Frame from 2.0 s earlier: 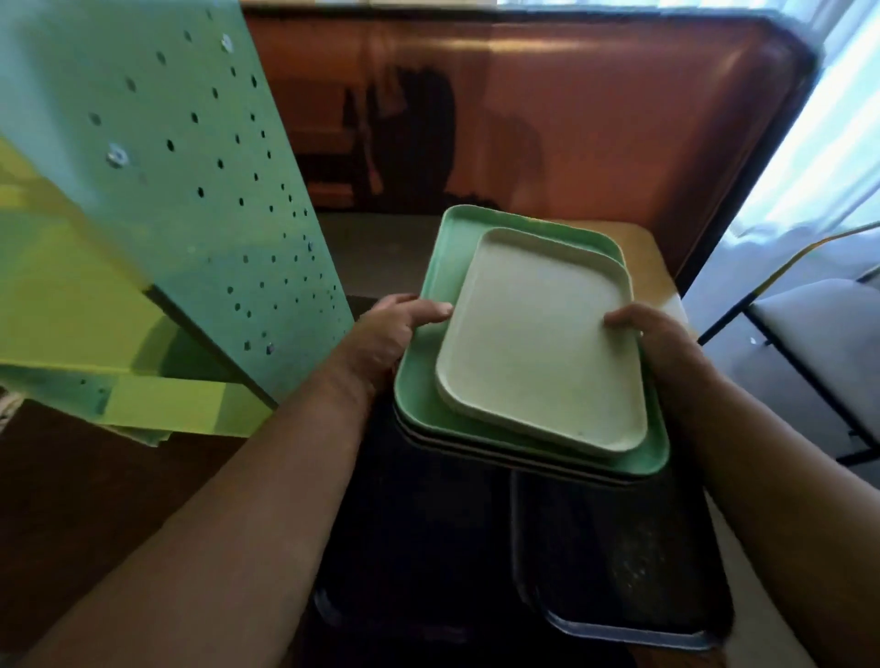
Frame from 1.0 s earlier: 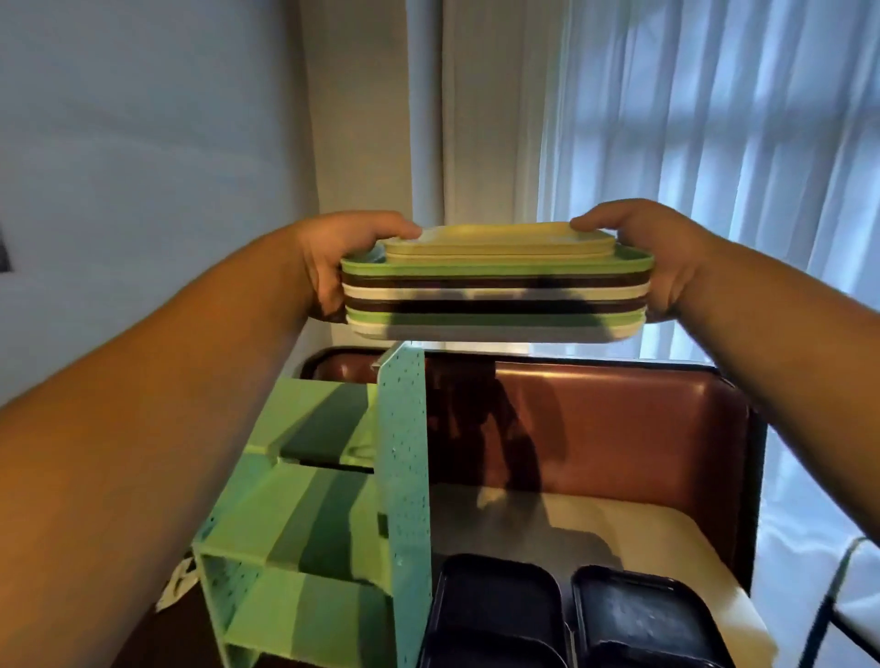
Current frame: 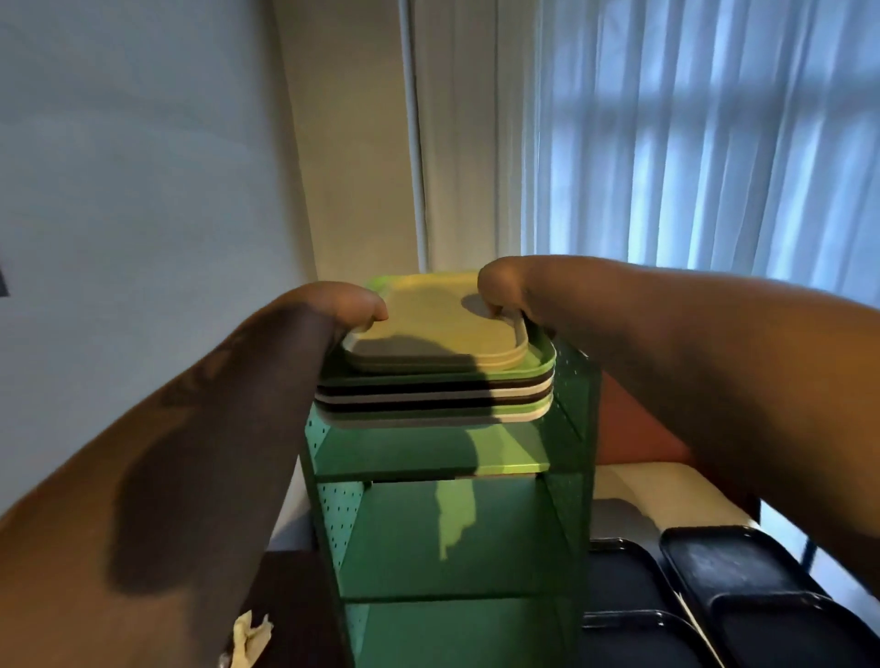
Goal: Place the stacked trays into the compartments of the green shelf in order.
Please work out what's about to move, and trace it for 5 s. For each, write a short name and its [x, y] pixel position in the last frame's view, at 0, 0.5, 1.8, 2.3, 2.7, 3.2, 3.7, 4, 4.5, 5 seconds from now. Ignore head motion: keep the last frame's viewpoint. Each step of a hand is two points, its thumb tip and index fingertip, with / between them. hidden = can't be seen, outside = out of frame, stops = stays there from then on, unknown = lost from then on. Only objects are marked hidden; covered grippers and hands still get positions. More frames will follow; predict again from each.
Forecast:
stack of multicolored trays: [436, 350] [456, 406] [497, 403] hidden hidden hidden hidden hidden hidden hidden
black tray with crumbs: [795, 636] [795, 636] [795, 636] outside outside [774, 607] [794, 605] [815, 628] [834, 629] outside
black tray: [736, 565] [736, 565] [736, 565] [736, 565] [736, 565] [800, 653] outside outside outside hidden
left hand: [385, 318]/[377, 330] [432, 384]/[408, 387] [793, 421]/[762, 400] outside outside [732, 621]/[696, 595] [752, 618]/[699, 591] [768, 637]/[711, 613] [747, 641]/[724, 649] outside
right hand: [494, 304]/[493, 310] [481, 379]/[489, 365] [826, 442]/[794, 416] outside outside [832, 624]/[817, 589] [862, 619]/[841, 603] outside/[866, 632] outside outside

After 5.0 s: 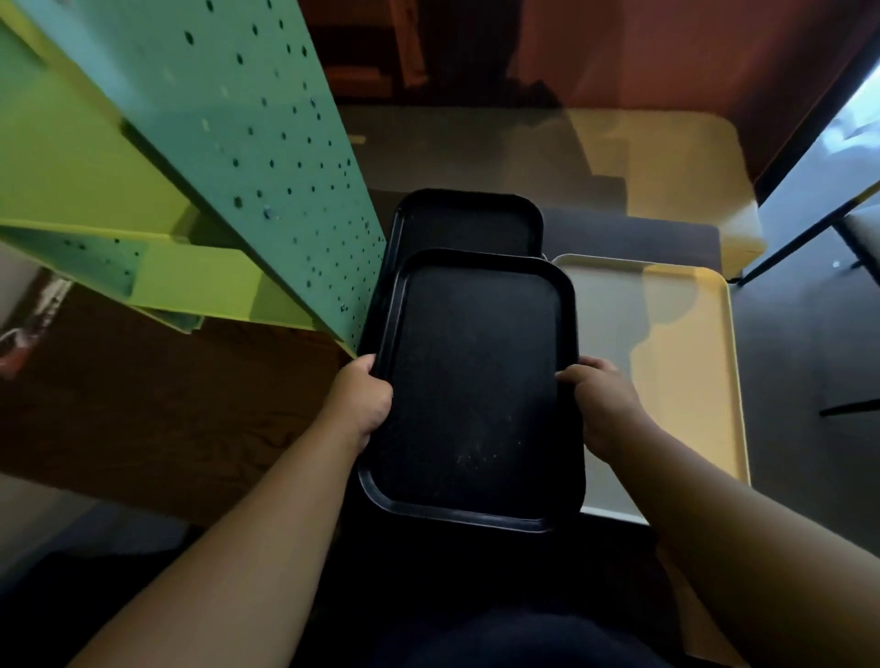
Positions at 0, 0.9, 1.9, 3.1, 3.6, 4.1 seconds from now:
black tray with crumbs: [476, 386] [431, 390] [461, 308] [459, 311] [502, 363] [534, 345]
left hand: [380, 396]/[374, 354] [335, 401]/[341, 361] [427, 316]/[367, 302] [424, 332]/[373, 304] [425, 363]/[400, 332] [407, 348]/[409, 346]
right hand: [558, 380]/[559, 367] [524, 392]/[532, 374] [552, 306]/[550, 306] [534, 287]/[539, 303] [589, 328]/[592, 352] [631, 304]/[628, 318]

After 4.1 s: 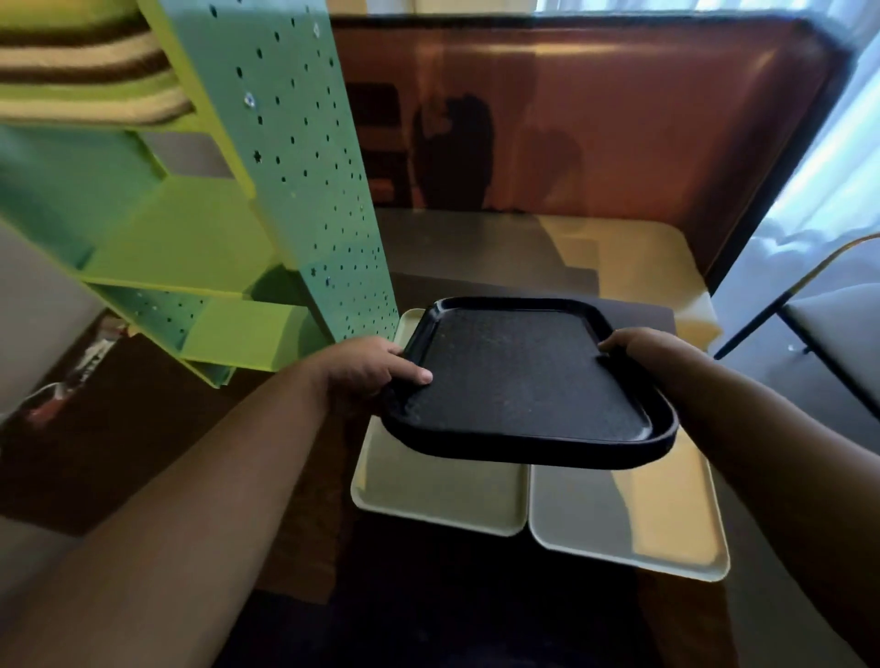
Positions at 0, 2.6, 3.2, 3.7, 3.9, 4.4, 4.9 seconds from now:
black tray with crumbs: [525, 375] [150, 176] [242, 275] [264, 252] [276, 230] [263, 202] [206, 278]
right hand: [599, 356]/[598, 369] [47, 197]/[42, 224] [237, 324]/[209, 317] [223, 347]/[237, 384] [252, 308]/[243, 357] [258, 272]/[247, 321] [419, 382]/[402, 393]

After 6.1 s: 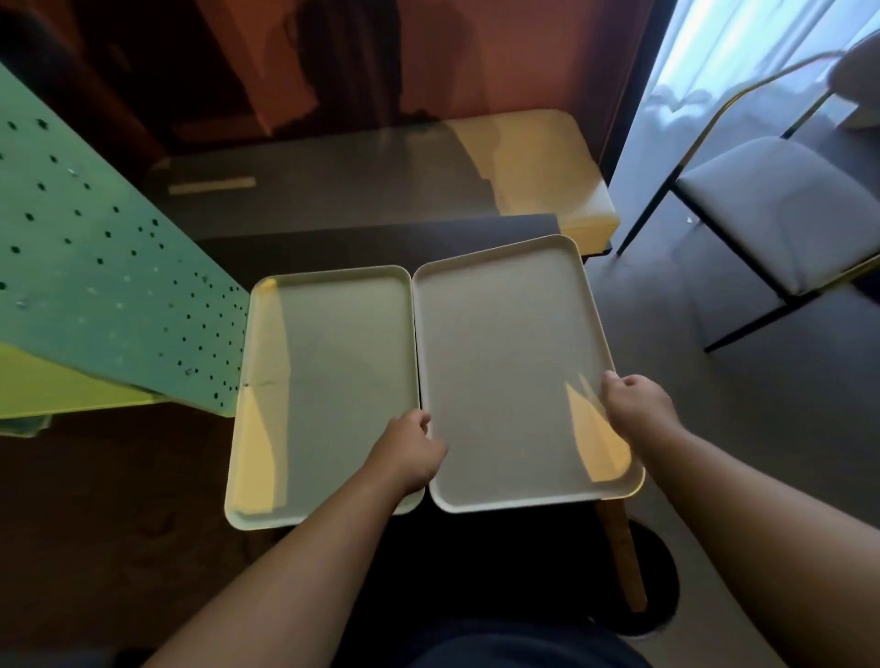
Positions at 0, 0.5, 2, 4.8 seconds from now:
large off-white tray: [520, 375] [441, 367] [322, 395] outside
large pale green tray: [327, 388] [327, 388] hidden outside
left hand: [438, 445]/[427, 423] [345, 419]/[353, 407] [239, 464]/[257, 449] outside
right hand: [610, 371]/[603, 397] [541, 386]/[533, 396] [412, 415]/[426, 405] outside

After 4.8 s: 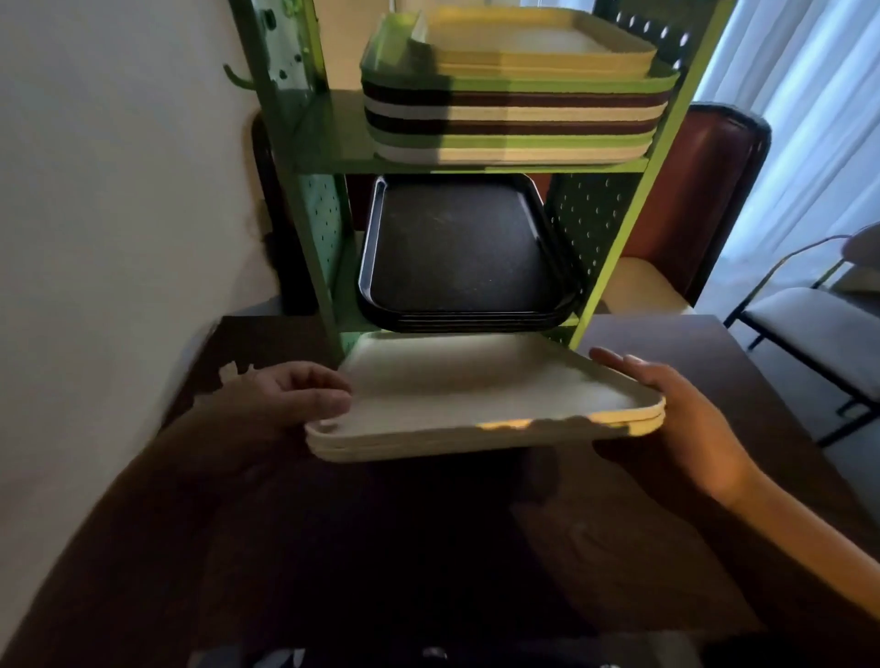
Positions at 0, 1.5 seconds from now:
large off-white tray: [481, 390] [456, 378]
left hand: [368, 415]/[358, 400] [406, 414]/[432, 377]
right hand: [608, 369]/[585, 350] [523, 428]/[538, 385]

